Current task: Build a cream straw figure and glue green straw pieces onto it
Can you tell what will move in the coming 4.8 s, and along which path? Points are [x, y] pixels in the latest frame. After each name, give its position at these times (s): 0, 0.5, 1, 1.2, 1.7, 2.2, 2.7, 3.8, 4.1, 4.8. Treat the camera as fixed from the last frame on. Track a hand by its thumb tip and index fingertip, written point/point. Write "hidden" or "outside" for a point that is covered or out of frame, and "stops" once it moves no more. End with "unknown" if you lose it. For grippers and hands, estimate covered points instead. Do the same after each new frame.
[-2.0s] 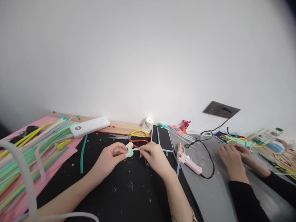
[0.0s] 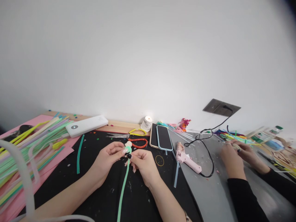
light green coiled pipe cleaner: [129, 151] [129, 152] [130, 153] [130, 153] [130, 153] [130, 154] [131, 154] [132, 159] [130, 156] [129, 154]
left hand: [127, 149]/[124, 147] [128, 150]/[125, 148] [128, 153]/[127, 149] [129, 153]/[128, 149] [130, 153]/[129, 149] [129, 153]/[129, 148] [130, 153]/[131, 147] [132, 157]/[132, 149] [130, 154]/[130, 146] [129, 152]/[128, 147]
right hand: [127, 154]/[127, 161] [127, 155]/[131, 157] [127, 157]/[134, 156] [126, 157]/[134, 152] [126, 159]/[130, 148] [126, 158]/[127, 152] [128, 158]/[127, 153] [129, 163]/[127, 158] [128, 161]/[127, 153] [130, 157]/[129, 150]

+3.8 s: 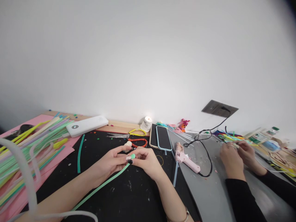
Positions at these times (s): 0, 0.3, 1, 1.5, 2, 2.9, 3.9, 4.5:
light green coiled pipe cleaner: [132, 158] [130, 156] [129, 153] [130, 153] [128, 150] [128, 149] [130, 152] [132, 156]
left hand: [132, 156]/[132, 148] [130, 154]/[130, 146] [130, 151]/[128, 146] [130, 152]/[129, 146] [128, 149]/[127, 146] [129, 150]/[129, 147] [131, 152]/[129, 151] [133, 157]/[131, 156]
right hand: [129, 162]/[128, 157] [129, 160]/[127, 152] [130, 157]/[130, 150] [129, 157]/[130, 152] [131, 156]/[130, 147] [136, 151]/[133, 147] [140, 145]/[138, 151] [140, 144]/[138, 150]

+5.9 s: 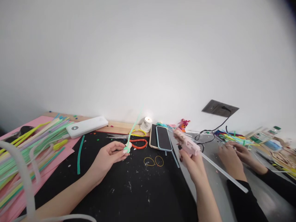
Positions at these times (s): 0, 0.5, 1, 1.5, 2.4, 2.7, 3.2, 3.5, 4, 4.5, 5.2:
pink hot glue gun: [188, 144] [151, 152] [151, 153] [151, 152] [151, 152] [151, 153] [151, 153] [150, 153] [149, 154] [151, 153] [154, 151]
right hand: [180, 150]/[178, 146] [146, 158]/[145, 152] [146, 159]/[147, 155] [146, 158]/[147, 155] [146, 159]/[145, 155] [146, 158]/[146, 157] [147, 159]/[147, 159] [146, 160]/[145, 157] [145, 162]/[144, 160] [146, 160]/[146, 159] [148, 157]/[146, 151]

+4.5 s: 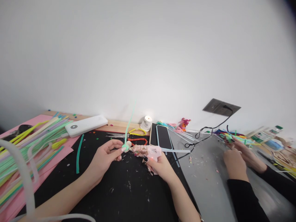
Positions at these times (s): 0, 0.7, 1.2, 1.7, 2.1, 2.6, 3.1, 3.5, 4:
pink hot glue gun: [150, 152] [153, 150] [171, 150] [181, 150] [181, 153] stops
light green coiled pipe cleaner: [126, 146] [126, 147] [125, 146] [125, 146] [128, 150] [131, 159] [129, 152] [126, 148] [124, 146]
left hand: [126, 149]/[123, 145] [127, 150]/[124, 147] [126, 149]/[123, 146] [125, 149]/[123, 146] [129, 154]/[126, 151] [131, 163]/[129, 156] [128, 154]/[126, 151] [125, 149]/[122, 146] [122, 145]/[118, 142]
right hand: [145, 159]/[146, 158] [147, 156]/[146, 150] unknown

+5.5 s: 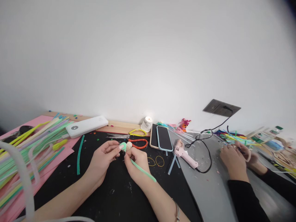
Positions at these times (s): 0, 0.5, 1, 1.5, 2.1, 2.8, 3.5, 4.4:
left hand: [125, 146]/[119, 144] [125, 145]/[119, 144] [124, 146]/[119, 143] [126, 147]/[122, 143] [125, 147]/[124, 144] [125, 148]/[124, 146] [125, 146]/[120, 139] [125, 149]/[121, 136]
right hand: [128, 154]/[127, 162] [131, 149]/[128, 160] [127, 153]/[125, 160] [127, 152]/[126, 160] [130, 152]/[129, 156] [130, 150]/[129, 152] stops

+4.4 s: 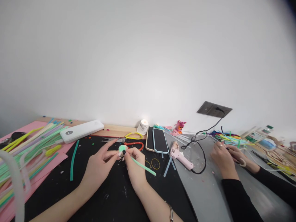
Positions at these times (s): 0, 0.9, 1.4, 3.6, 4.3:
light green coiled pipe cleaner: [123, 149] [122, 148] [123, 150] hidden [122, 177]
short dark green pipe cleaner: [73, 160] [73, 160] [73, 160] hidden [137, 161]
right hand: [125, 152]/[124, 156] [125, 149]/[123, 150] [127, 149]/[123, 152] unknown

